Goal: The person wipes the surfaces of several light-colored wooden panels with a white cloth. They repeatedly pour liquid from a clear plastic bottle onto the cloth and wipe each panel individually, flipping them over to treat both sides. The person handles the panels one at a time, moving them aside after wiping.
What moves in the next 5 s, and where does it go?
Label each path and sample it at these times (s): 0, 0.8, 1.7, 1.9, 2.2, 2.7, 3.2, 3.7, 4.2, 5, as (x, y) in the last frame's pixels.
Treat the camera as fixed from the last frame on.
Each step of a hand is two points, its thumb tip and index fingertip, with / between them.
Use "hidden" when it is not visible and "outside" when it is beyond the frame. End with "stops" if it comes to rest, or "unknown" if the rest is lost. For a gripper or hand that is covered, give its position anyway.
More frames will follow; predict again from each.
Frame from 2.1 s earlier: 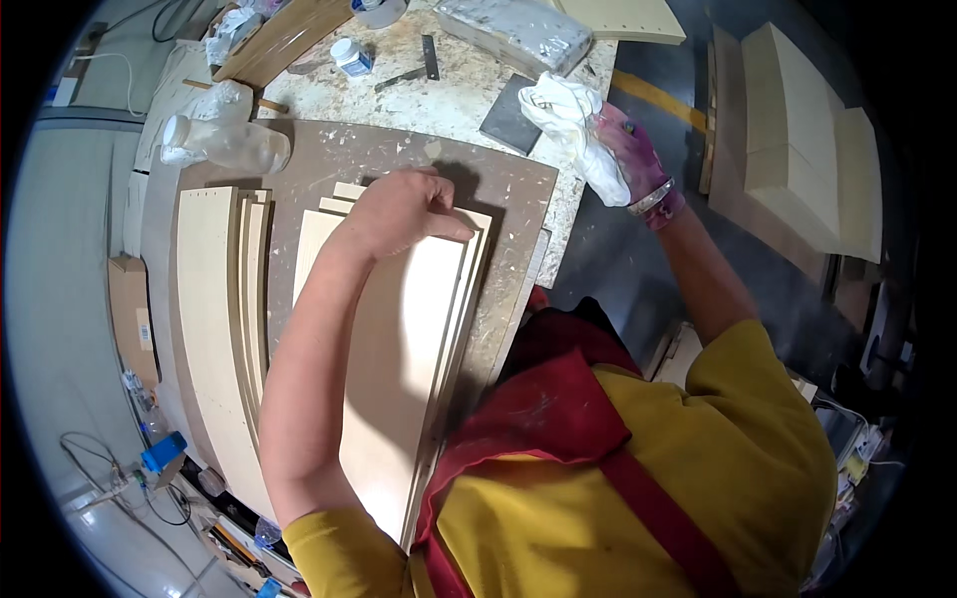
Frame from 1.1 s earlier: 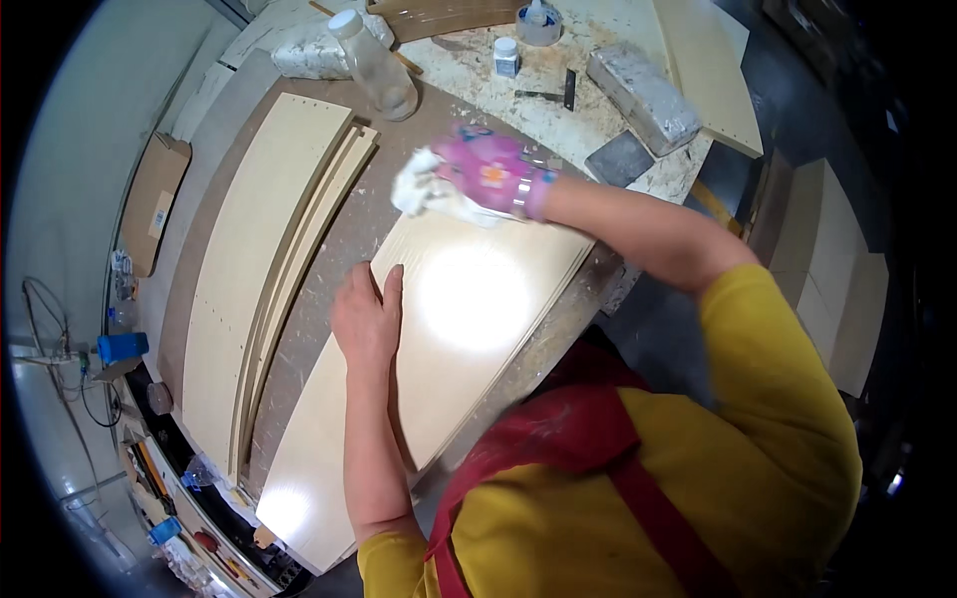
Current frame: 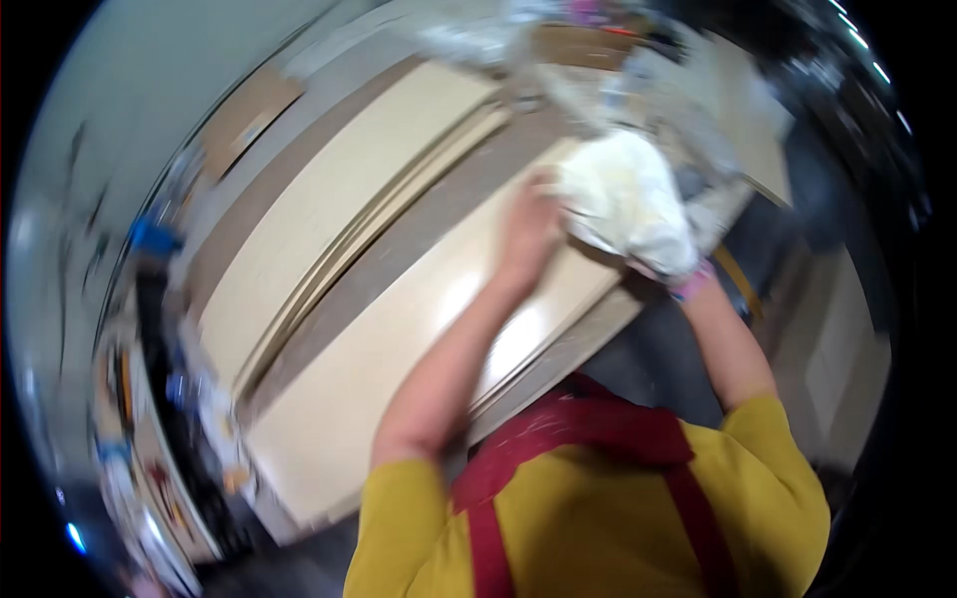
white cloth: (625, 197) (655, 214) (688, 200) (686, 179) (656, 180) (643, 197) (662, 162) (684, 193) (675, 176) (562, 147)
clear plastic bottle: (571, 93) (571, 93) (547, 57) (616, 109) (612, 98) (612, 98) (597, 111) (535, 59) (543, 64) (543, 64)
left hand: (565, 209)/(550, 188) (600, 156)/(630, 171) (550, 79)/(524, 53) (575, 126)/(601, 83) (573, 98)/(615, 87) (585, 96)/(615, 91) (574, 137)/(599, 94) (551, 69)/(516, 48) (534, 194)/(512, 173) (532, 188)/(515, 177)
right hand: (631, 198)/(604, 162) (688, 208)/(663, 197) (716, 200)/(695, 184) (717, 172)/(692, 158) (663, 155)/(646, 142) (665, 170)/(646, 159) (687, 130)/(651, 118) (712, 181)/(686, 170) (680, 189)/(673, 166) (582, 163)/(572, 143)

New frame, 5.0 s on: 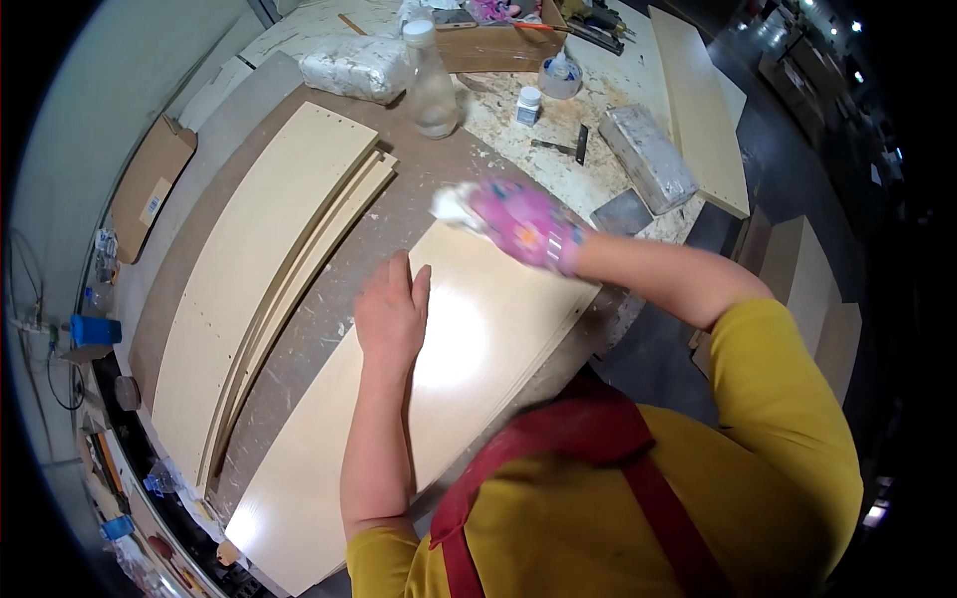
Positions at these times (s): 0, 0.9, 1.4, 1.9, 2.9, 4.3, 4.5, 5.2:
white cloth: (458, 208) (582, 198) (543, 259) (529, 325) (319, 559) (396, 262) (469, 190) (340, 194)
left hand: (424, 272)/(403, 256) (417, 267)/(398, 249) (433, 248)/(415, 237) (252, 447)/(241, 434) (222, 490)/(229, 475) (365, 532)/(333, 505) (366, 534)/(331, 506) (288, 530)/(255, 513)
right hand: (484, 225)/(470, 200) (577, 186)/(574, 173) (555, 269)/(550, 260) (565, 331)/(534, 313) (296, 588)/(288, 587) (412, 252)/(409, 229) (470, 176)/(476, 160) (349, 114)/(363, 78)

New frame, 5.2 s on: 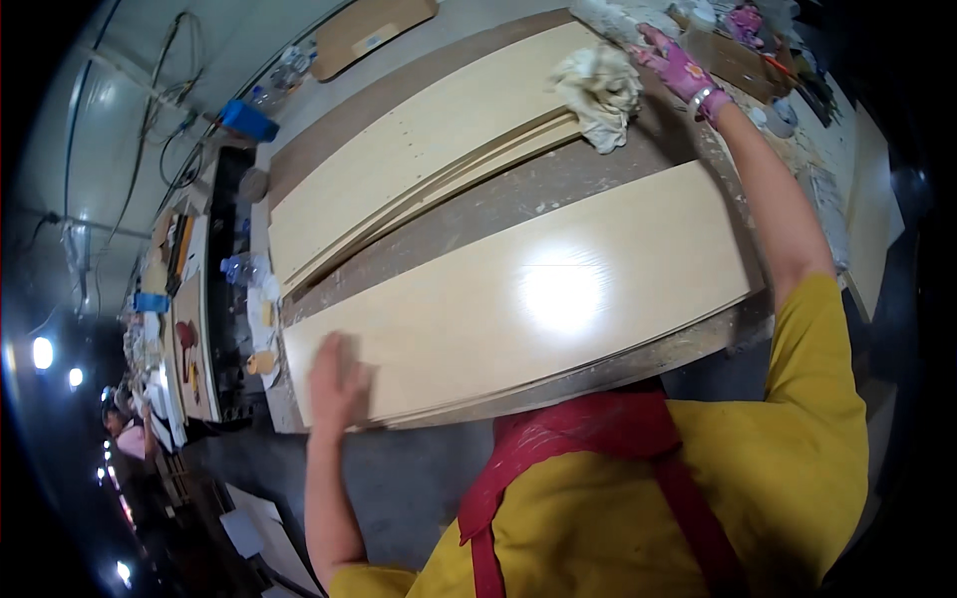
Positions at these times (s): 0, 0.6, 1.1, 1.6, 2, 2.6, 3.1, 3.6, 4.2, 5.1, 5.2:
light wooden panel: (531, 296) (538, 309) (533, 314) (539, 331) (522, 311) (536, 289) (485, 257) (541, 349) (516, 308) (538, 312) (533, 301)
stack of light wooden panels: (535, 311) (543, 316) (541, 320) (550, 335) (540, 340) (564, 392) (564, 392) (564, 392) (564, 392) (542, 366) (542, 360)
left hand: (358, 368)/(336, 336) (281, 358)/(300, 364) (283, 351)/(298, 363) (275, 348)/(295, 356) (274, 342)/(291, 341) (219, 345)/(235, 334) (191, 377)/(209, 349) (279, 440)/(278, 419) (295, 389)/(305, 390) (484, 271)/(489, 266) (488, 272)/(489, 265)
right hand: (626, 46)/(636, 28) (715, 195)/(702, 204) (702, 222)/(702, 213) (718, 217)/(710, 218) (705, 187)/(705, 186) (765, 169)/(746, 161) (808, 146)/(787, 125) (786, 290)/(780, 260) (773, 261)/(765, 240) (645, 408)/(641, 396) (598, 409)/(598, 397)

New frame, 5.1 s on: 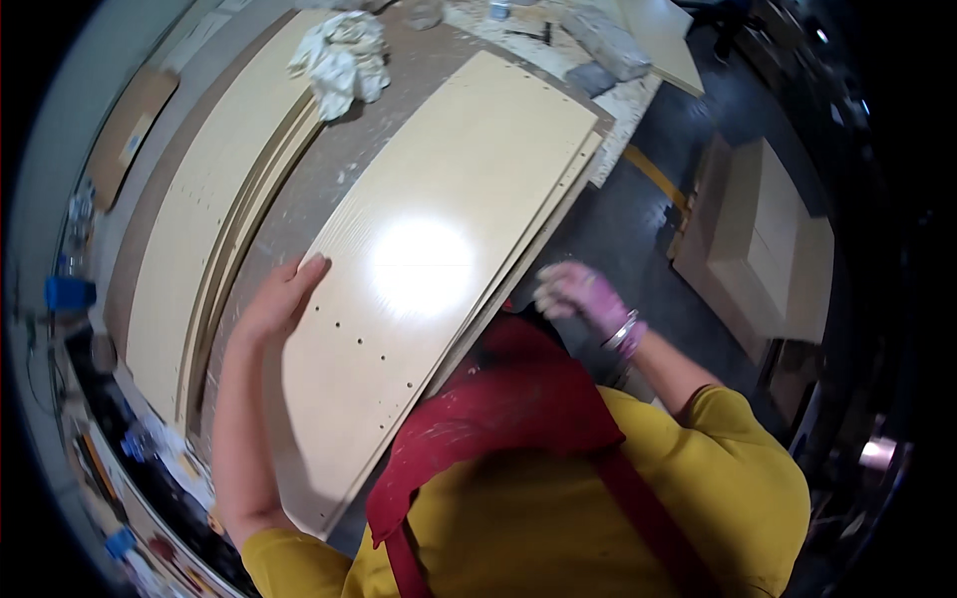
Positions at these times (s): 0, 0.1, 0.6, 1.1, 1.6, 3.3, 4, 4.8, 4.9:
light wooden panel: (404, 284) (401, 280) (447, 283) (429, 276) (350, 214) (310, 263) (272, 294) (322, 317) (315, 311)
stack of light wooden panels: (434, 306) (430, 302) (461, 296) (452, 294) (385, 238) (351, 284) (328, 310) (373, 332) (367, 324)
left hand: (322, 261)/(326, 260) (326, 261)/(327, 260) (363, 285)/(358, 283) (356, 271)/(358, 260) (304, 234)/(313, 224) (133, 538)/(129, 516) (195, 489)/(199, 472) (240, 511)/(234, 492) (240, 519)/(233, 500)
right hand: (558, 279)/(546, 275) (518, 314)/(509, 306) (500, 347)/(496, 342) (489, 379)/(464, 358) (409, 336)/(409, 329) (539, 37)/(538, 29) (546, 32)/(541, 22) (567, 42)/(561, 28) (573, 41)/(566, 27)

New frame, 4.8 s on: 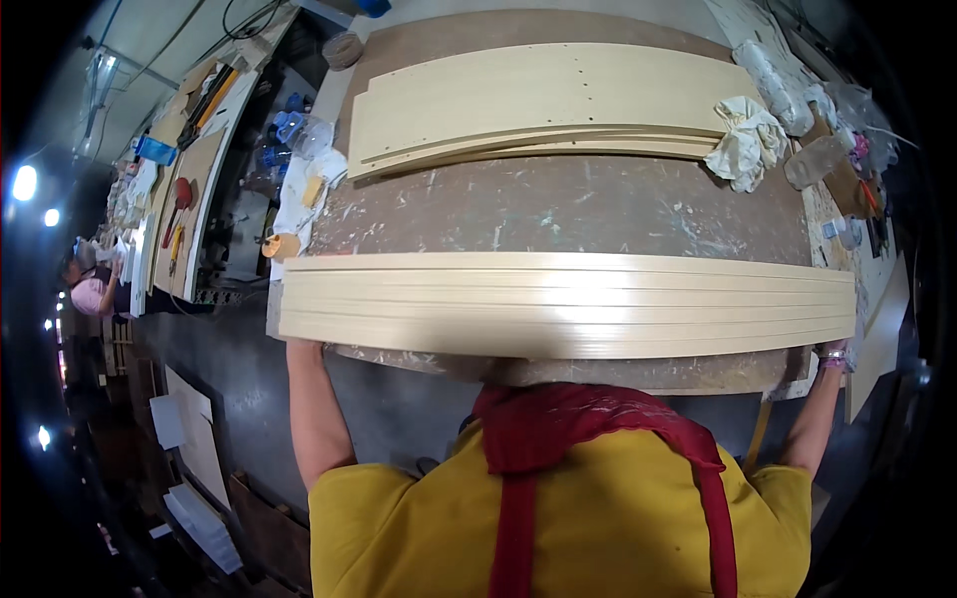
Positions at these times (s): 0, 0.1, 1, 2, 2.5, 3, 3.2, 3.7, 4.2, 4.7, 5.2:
white cloth: (746, 142) (746, 142) (746, 142) (746, 142) (777, 127) (787, 200) (781, 203) (743, 189) (752, 204) (718, 212) (786, 169)
clear plastic bottle: (818, 158) (818, 158) (818, 158) (818, 158) (818, 158) (818, 158) (818, 158) (818, 158) (815, 157) (801, 205) (828, 229)
light wooden panel: (568, 260) (569, 251) (678, 250) (767, 273) stops
stack of light wooden panels: (568, 305) (572, 296) (658, 285) (686, 296) (672, 313) (752, 315) stops
left hand: (322, 274)/(335, 258) (311, 277)/(326, 261) (337, 259)/(307, 184) (561, 360)/(567, 248) (567, 378)/(561, 269) (749, 179)/(722, 132) (766, 188)/(756, 159) (733, 180)/(726, 165) (742, 237)/(750, 203) (710, 195)/(688, 158) (771, 201)/(782, 179)
right hand: (836, 297)/(842, 283) (838, 300)/(844, 286) (755, 267)/(766, 244) (799, 171)/(797, 143) (788, 115)/(780, 103) (809, 180)/(791, 164) (804, 183)/(790, 167) (807, 169)/(837, 167) (800, 153)/(814, 142) (788, 230)/(792, 186) (810, 247)/(819, 215)

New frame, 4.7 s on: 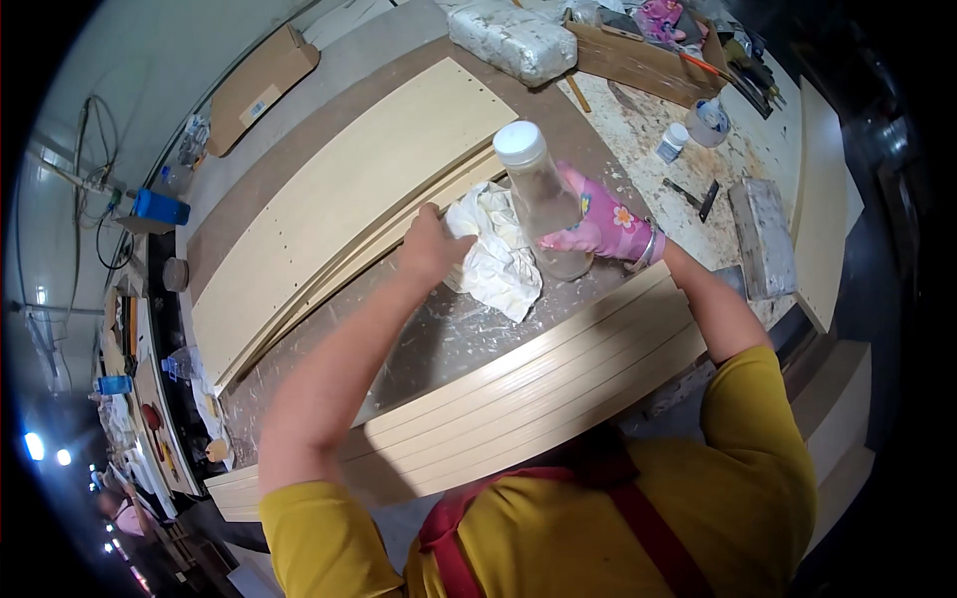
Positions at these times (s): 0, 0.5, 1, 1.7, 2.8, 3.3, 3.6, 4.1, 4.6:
white cloth: (492, 248) (486, 182) (503, 237) (494, 244) (498, 243) (497, 248) (504, 257) (477, 241) (439, 204)
clear plastic bottle: (544, 202) (615, 193) (572, 217) (597, 184) (599, 175) (587, 203) (602, 227) (597, 98) (588, 109)
left hand: (470, 240)/(434, 214) (494, 235)/(490, 199) (464, 219)/(454, 203) (451, 219)/(463, 227) (441, 248)/(453, 256) (454, 245)/(455, 243) (470, 255)/(470, 257) (421, 220)/(451, 216) (369, 204)/(417, 180)
right hand: (541, 248)/(550, 162) (602, 232)/(618, 162) (604, 233)/(553, 178) (586, 212)/(537, 191) (574, 202)/(546, 191) (581, 211)/(545, 201) (599, 240)/(569, 201) (590, 102)/(611, 66) (591, 180)/(573, 137)

